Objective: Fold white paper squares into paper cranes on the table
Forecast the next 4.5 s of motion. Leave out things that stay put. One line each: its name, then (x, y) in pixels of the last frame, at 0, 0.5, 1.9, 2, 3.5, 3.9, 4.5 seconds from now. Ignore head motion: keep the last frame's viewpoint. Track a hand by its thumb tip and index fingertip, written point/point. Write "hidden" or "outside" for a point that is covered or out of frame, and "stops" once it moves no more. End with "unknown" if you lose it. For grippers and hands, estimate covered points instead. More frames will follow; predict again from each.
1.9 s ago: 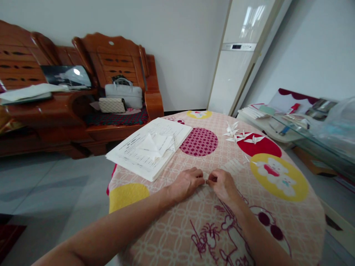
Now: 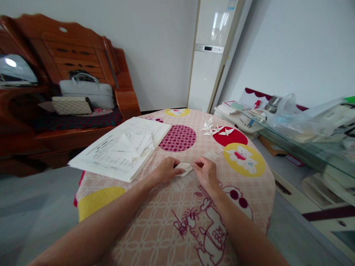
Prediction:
partly folded white paper crane: (185, 168) (184, 159) (188, 172) (190, 175) (185, 179) stops
left hand: (183, 171)/(177, 174) (186, 162)/(181, 167) (182, 161)/(182, 163) (180, 161)/(181, 159) (182, 185)/(182, 189) (182, 187)/(178, 190) (180, 183)/(175, 186)
right hand: (193, 164)/(194, 167) (187, 162)/(191, 172) (190, 170)/(191, 172) (191, 172)/(193, 175) (188, 187)/(190, 191) (188, 185)/(190, 192) (193, 184)/(190, 190)

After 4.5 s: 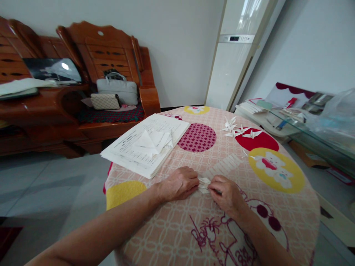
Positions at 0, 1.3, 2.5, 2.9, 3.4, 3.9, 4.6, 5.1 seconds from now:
left hand: (198, 187)/(193, 188) (200, 185)/(201, 187) (199, 184)/(199, 186) (198, 184)/(198, 186) (191, 184)/(197, 181) (204, 178)/(203, 178) (202, 185)/(200, 185) (202, 188)/(201, 188)
right hand: (212, 189)/(209, 195) (211, 188)/(209, 194) (209, 186)/(208, 189) (213, 189)/(208, 189) (217, 191)/(209, 188) (214, 190)/(208, 190) (211, 188)/(209, 185) (210, 189)/(213, 193)

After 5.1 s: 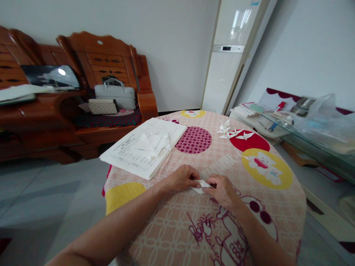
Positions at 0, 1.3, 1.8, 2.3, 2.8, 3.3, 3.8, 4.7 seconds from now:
left hand: (199, 187)/(198, 187) (199, 182)/(196, 183) (202, 187)/(197, 189) (196, 196)/(192, 199) (198, 196)/(198, 197) (199, 195)/(197, 198) (196, 190)/(196, 194) (196, 190)/(193, 193)
right hand: (206, 188)/(209, 192) (204, 184)/(208, 189) (204, 186)/(205, 191) (202, 195)/(202, 200) (203, 195)/(202, 200) (203, 194)/(204, 202) (207, 191)/(205, 197) (207, 192)/(208, 197)

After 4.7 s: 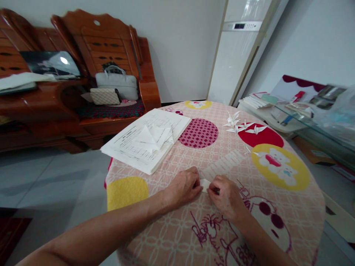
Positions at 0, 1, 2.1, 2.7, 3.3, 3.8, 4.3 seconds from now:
partly folded white paper crane: (205, 185) (204, 183) (204, 182) (208, 181) (211, 177) (202, 190) (202, 190)
left hand: (200, 187)/(197, 190) (199, 186)/(197, 186) (202, 188)/(199, 184) (205, 183)/(205, 181) (214, 178)/(211, 162) (204, 192)/(217, 171) (205, 190)/(223, 178)
right hand: (212, 189)/(212, 195) (212, 190)/(210, 191) (210, 190)/(211, 191) (213, 182)/(212, 184) (213, 179)/(215, 186) (222, 181)/(218, 182) (214, 188)/(208, 192)

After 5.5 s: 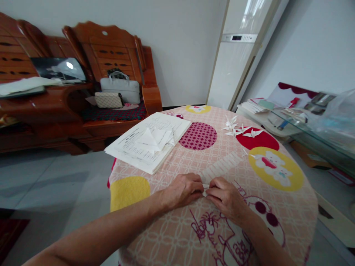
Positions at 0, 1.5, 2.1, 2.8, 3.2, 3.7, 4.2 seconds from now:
left hand: (202, 194)/(201, 195) (201, 190)/(203, 193) (200, 190)/(202, 194) (199, 189)/(198, 193) (205, 190)/(200, 187) (197, 189)/(200, 185) (195, 187)/(203, 180)
right hand: (208, 194)/(208, 199) (211, 190)/(212, 196) (211, 190)/(211, 197) (211, 189)/(212, 196) (211, 189)/(212, 194) (215, 191)/(211, 191) (214, 188)/(209, 187)

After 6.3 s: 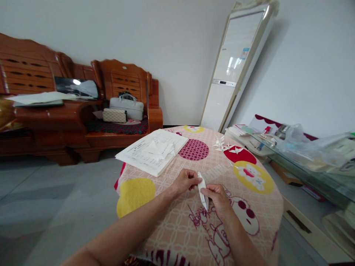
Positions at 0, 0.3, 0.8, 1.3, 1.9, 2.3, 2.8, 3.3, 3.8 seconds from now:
partly folded white paper crane: (202, 191) (201, 193) (201, 191) (202, 189) (203, 185) stops
left hand: (203, 180)/(197, 185) (205, 182)/(200, 185) (205, 183)/(200, 186) (204, 183)/(199, 187) (201, 185)/(201, 178) (203, 183)/(200, 177) stops
right hand: (201, 190)/(205, 198) (200, 191)/(207, 199) (199, 189)/(203, 197) (201, 187)/(202, 194) (204, 183)/(203, 191) stops

